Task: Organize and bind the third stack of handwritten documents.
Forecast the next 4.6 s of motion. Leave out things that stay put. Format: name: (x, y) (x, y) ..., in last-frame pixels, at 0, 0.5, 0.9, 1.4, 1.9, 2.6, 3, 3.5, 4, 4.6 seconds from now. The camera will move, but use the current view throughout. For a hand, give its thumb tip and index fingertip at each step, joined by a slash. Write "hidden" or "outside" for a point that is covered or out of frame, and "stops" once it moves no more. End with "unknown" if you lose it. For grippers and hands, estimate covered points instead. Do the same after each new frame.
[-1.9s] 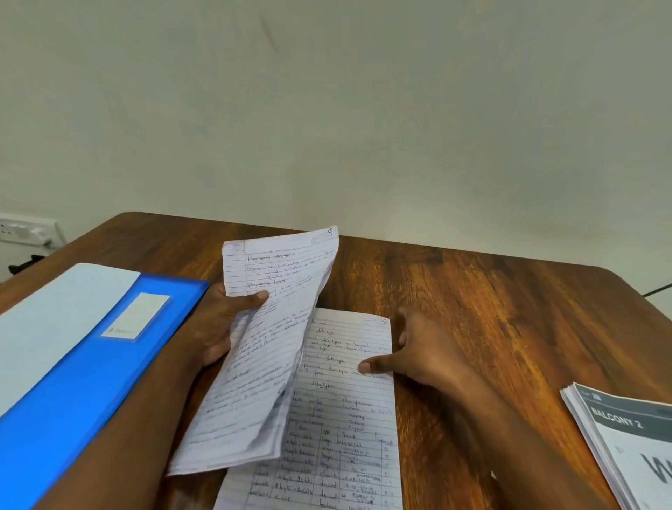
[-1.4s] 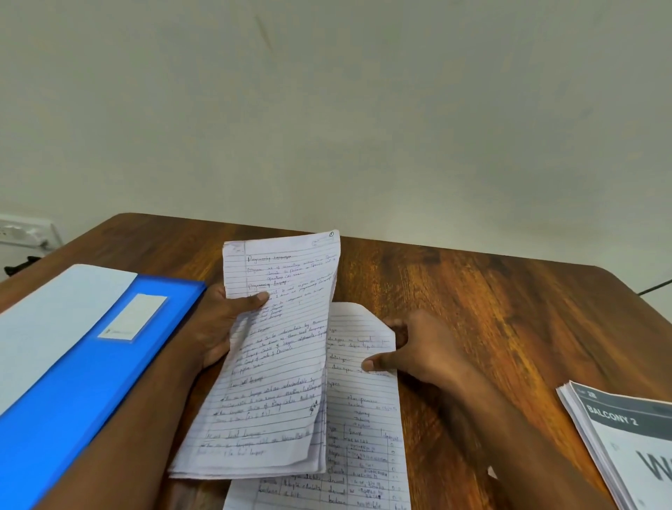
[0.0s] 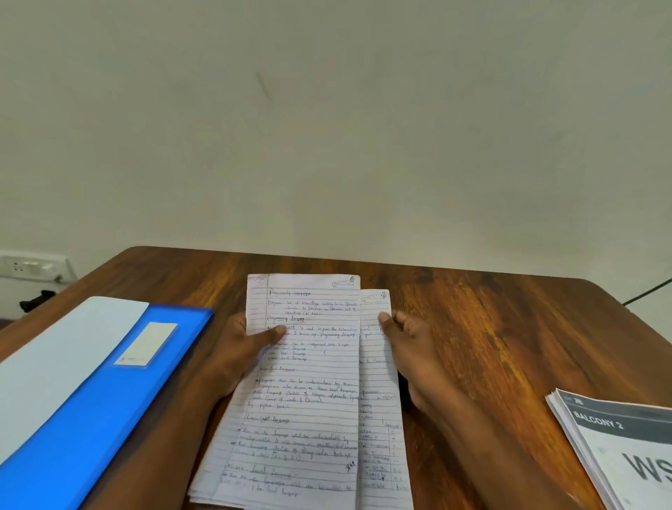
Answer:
stack of handwritten lined pages: (298, 384) (324, 406) (329, 404) (330, 406) (341, 398) (390, 361) (395, 369) (403, 355) (390, 350) (377, 338)
handwritten sheet with a table: (379, 391) (401, 422) hidden hidden hidden hidden hidden hidden hidden hidden
left hand: (283, 332)/(286, 315) (311, 351)/(310, 330) (310, 351)/(311, 332) (315, 348)/(314, 325) (323, 357)/(317, 334) (362, 308)/(366, 296) (362, 336)/(367, 321) (372, 346)/(372, 318) (355, 363)/(359, 349) (351, 380)/(354, 361)
right hand: (383, 318)/(369, 322) (397, 327)/(374, 330) (369, 358)/(364, 346) (371, 356)/(361, 346) (382, 351)/(371, 343) (427, 308)/(426, 300) (437, 333)/(436, 329) (439, 335)/(447, 323) (419, 359)/(420, 346) (402, 364)/(399, 355)

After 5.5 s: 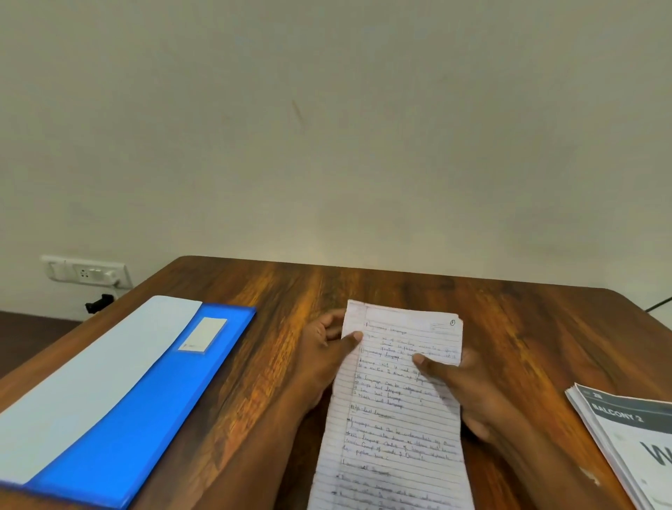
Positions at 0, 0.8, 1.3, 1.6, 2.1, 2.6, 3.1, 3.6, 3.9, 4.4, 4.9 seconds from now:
stack of handwritten lined pages: (397, 410) (399, 430) stops
left hand: (360, 335)/(356, 311) (346, 329)/(341, 317) (339, 321)/(339, 314) (341, 328)/(337, 314) (340, 326)/(336, 312) (338, 331)/(339, 313) (366, 339)/(345, 313) (382, 352)/(370, 337) (390, 369)/(374, 341) (388, 358)/(375, 341) (380, 352)/(371, 339)
right hand: (414, 361)/(411, 348) (407, 372)/(407, 358) stops

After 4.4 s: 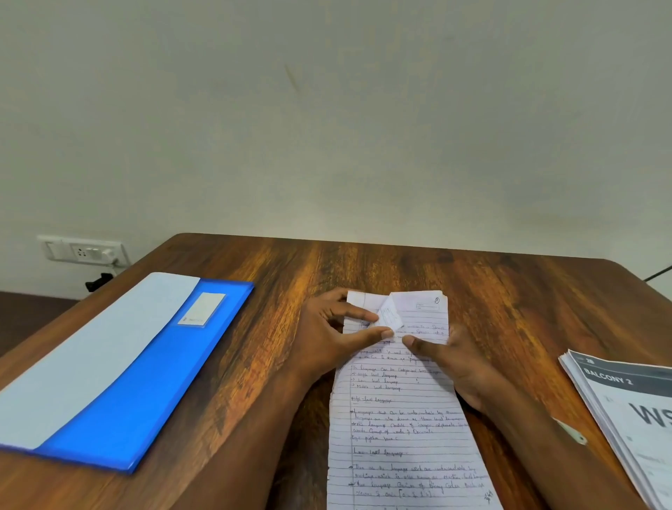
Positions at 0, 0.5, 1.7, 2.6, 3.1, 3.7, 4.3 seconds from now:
left hand: (385, 326)/(372, 311) (378, 321)/(369, 309) (373, 307)/(368, 305) (382, 321)/(370, 301) (397, 329)/(376, 297) (340, 298)/(339, 287) (366, 327)/(362, 310)
right hand: (404, 341)/(402, 326) (405, 340)/(402, 327) (404, 341)/(403, 328) (404, 341)/(402, 327) (405, 341)/(402, 328) (405, 343)/(401, 328) (434, 313)/(440, 299)

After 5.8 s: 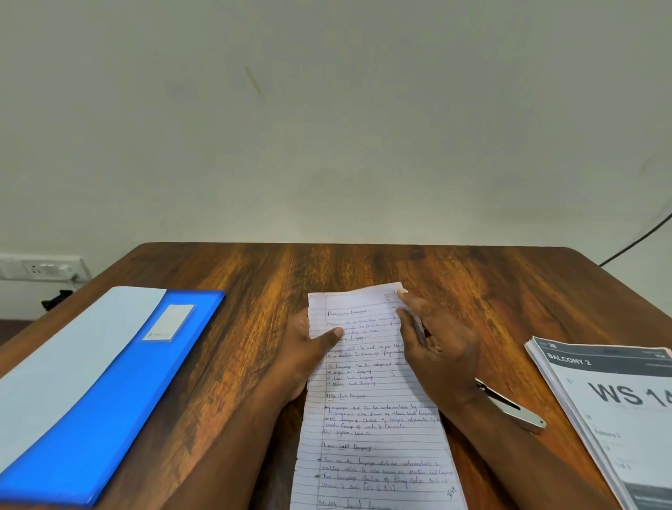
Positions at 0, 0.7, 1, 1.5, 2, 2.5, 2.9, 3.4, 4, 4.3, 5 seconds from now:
stack of handwritten lined pages: (368, 391) (365, 392) (364, 392) (365, 394) (365, 393) (366, 400) (363, 396) (333, 326) (318, 311) (318, 317) (318, 318)
left hand: (341, 332)/(340, 312) (340, 333)/(338, 313) (340, 333)/(340, 312) (342, 334)/(341, 312) (342, 333)/(341, 312) (344, 333)/(345, 314) (335, 324)/(334, 305) (296, 306)/(288, 294) (301, 317)/(301, 304) (304, 321)/(305, 305) (307, 322)/(308, 307)
right hand: (405, 315)/(411, 294) (404, 314)/(411, 298) (407, 312)/(417, 295) (409, 314)/(410, 303) (414, 308)/(418, 296) (415, 300)/(424, 287) (425, 298)/(424, 286) (388, 330)/(383, 326) (396, 332)/(381, 306) (387, 339)/(376, 303) (386, 338)/(372, 314)

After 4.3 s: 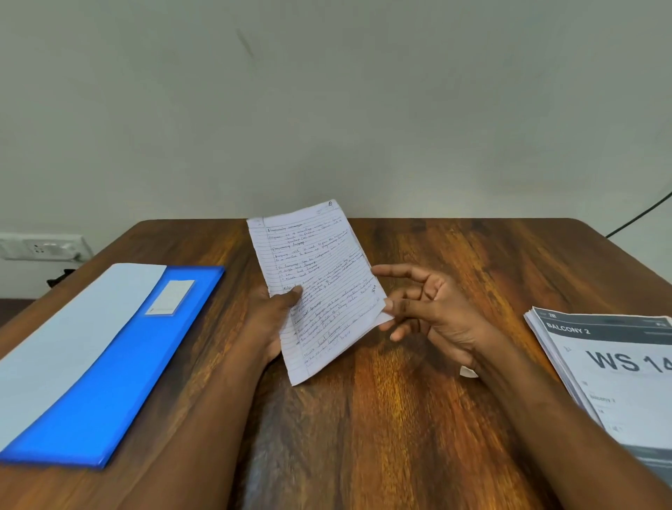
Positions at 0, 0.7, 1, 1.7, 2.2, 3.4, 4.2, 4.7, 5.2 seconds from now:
stack of handwritten lined pages: (317, 289) (316, 290) (317, 289) (317, 289) (317, 288) (301, 272) (303, 272) (303, 270) (356, 281)
left hand: (303, 294)/(304, 279) (306, 295)/(307, 281) (307, 294)/(307, 280) (309, 294)/(307, 280) (310, 293)/(308, 280) (289, 280)/(282, 266) (291, 279)/(284, 263) (292, 277)/(285, 261) (333, 284)/(335, 265)
right hand: (385, 308)/(374, 273) (383, 307)/(370, 284) (382, 311)/(367, 282) (380, 302)/(370, 290) (376, 304)/(370, 296) (388, 287)/(379, 294) (381, 310)/(385, 288) (393, 303)/(389, 297) (392, 297)/(389, 286)

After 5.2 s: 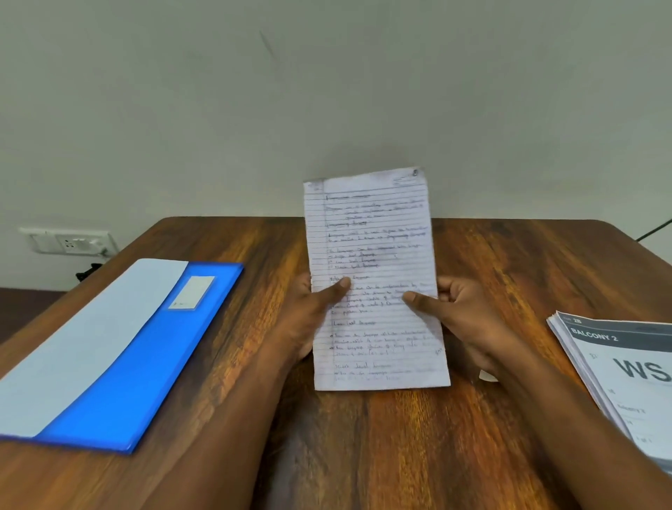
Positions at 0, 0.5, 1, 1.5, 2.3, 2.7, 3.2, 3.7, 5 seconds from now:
stack of handwritten lined pages: (374, 282) (397, 256) (395, 264) (398, 266) (411, 281) (387, 283) (368, 292) (363, 294) (346, 316)
left hand: (351, 284)/(353, 265) (367, 274)/(369, 254) (368, 290)/(372, 277) (370, 307)/(374, 295) (317, 274)/(308, 259) (305, 287)/(300, 288) (306, 302)/(294, 288) (303, 308)/(295, 294) (425, 358)/(430, 350)
right hand: (410, 298)/(407, 287) (416, 274)/(421, 257) (403, 280)/(416, 259) (399, 313)/(407, 298) (485, 290)/(478, 273) (448, 299)/(457, 282) (424, 318)/(430, 297) (421, 326)/(426, 299) (430, 334)/(433, 324)

